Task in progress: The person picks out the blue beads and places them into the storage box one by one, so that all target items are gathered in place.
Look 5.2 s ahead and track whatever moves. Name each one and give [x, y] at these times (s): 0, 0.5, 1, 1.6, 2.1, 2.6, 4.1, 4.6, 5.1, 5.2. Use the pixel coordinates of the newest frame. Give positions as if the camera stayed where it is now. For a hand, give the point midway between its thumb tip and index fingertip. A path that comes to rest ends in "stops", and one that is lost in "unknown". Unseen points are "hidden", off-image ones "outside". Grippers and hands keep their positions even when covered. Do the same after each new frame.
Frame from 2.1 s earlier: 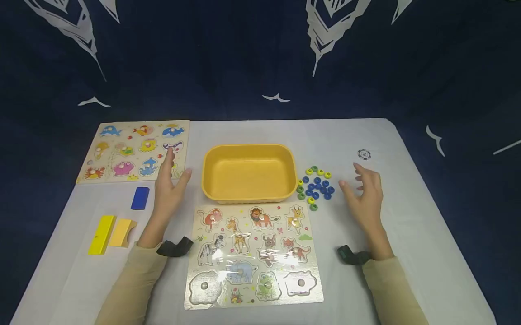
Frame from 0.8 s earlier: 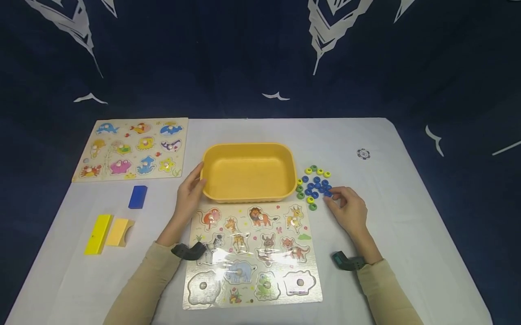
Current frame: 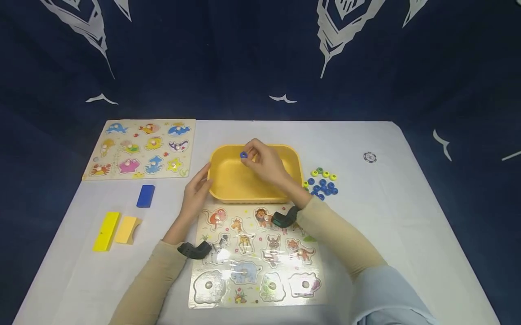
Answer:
blue bead: [243, 155] [223, 173] [223, 177] stops
blue bead: [335, 190] [335, 190] [335, 190] [335, 190] [335, 190] [338, 189] [227, 171] stops
right hand: [250, 157] [229, 173] [229, 175] [318, 174] [341, 190] [341, 189] [233, 172] [253, 160] [335, 171] [341, 174]

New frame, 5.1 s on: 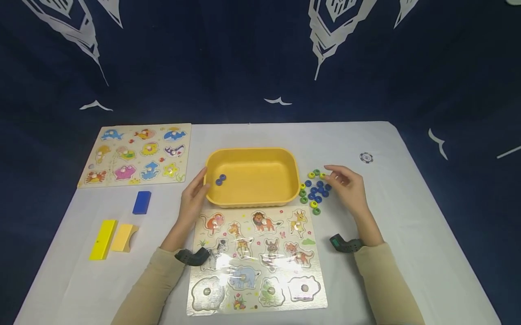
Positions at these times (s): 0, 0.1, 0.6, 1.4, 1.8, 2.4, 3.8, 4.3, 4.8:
blue bead: [328, 187] [328, 187] [327, 186] [295, 161] [234, 169] [220, 186] stops
blue bead: [325, 193] [325, 193] [325, 193] [325, 193] [325, 193] [325, 193] [325, 193] [326, 191] [295, 164]
right hand: [331, 172] [336, 175] [334, 184] [301, 163] [241, 170] [226, 188] [334, 189] [332, 192] [301, 166]

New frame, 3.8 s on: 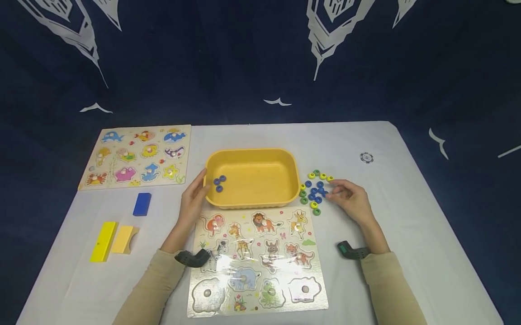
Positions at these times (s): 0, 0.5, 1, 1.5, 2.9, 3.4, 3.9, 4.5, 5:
blue bead: [325, 194] [326, 191] [295, 165] [234, 171] [224, 183] stops
blue bead: [321, 190] [321, 190] [321, 190] [321, 190] [321, 190] [321, 190] [322, 190] [294, 166] [237, 166]
right hand: [334, 189] [332, 192] [300, 166] [239, 172] [292, 171] [330, 185] [327, 190] [299, 167] [243, 166]

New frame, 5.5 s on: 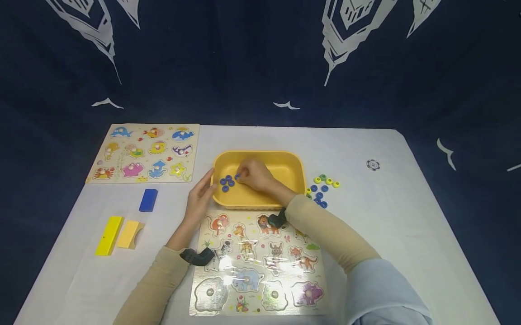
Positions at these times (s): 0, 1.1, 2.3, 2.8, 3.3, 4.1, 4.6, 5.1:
blue bead: [325, 189] [325, 189] [321, 173] [255, 168] [240, 178] stops
right hand: [244, 177] [325, 172] [325, 174] [260, 169] [246, 181] [276, 176] [333, 192] [332, 204]

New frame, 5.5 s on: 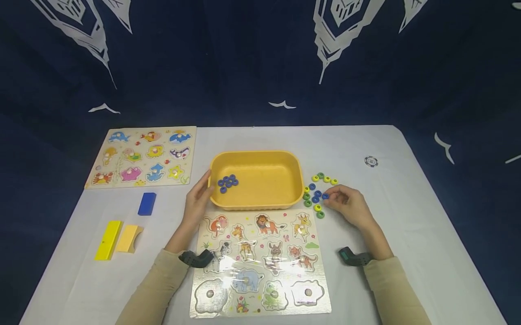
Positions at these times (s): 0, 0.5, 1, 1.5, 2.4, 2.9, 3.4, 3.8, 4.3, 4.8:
blue bead: [325, 196] [271, 172] [233, 186] [229, 189] stops
blue bead: [317, 193] [317, 193] [317, 193] [317, 193] [317, 193] [317, 193] [320, 191] [299, 170] [246, 177] [236, 186]
right hand: [330, 198] [278, 174] [240, 188] [237, 188] [327, 181] [327, 190] [326, 191] [305, 173] [253, 178] [244, 187]

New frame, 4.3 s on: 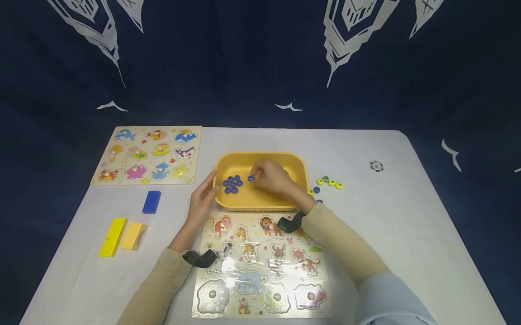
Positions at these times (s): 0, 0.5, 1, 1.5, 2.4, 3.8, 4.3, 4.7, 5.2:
blue bead: [251, 178] [241, 187] stops
blue bead: [320, 203] [320, 203] [320, 203] [320, 203] [321, 202] [246, 176] stops
right hand: [258, 180] [248, 188] [269, 181] [327, 188] [327, 201] [252, 176] [253, 173] [277, 166] [324, 177]

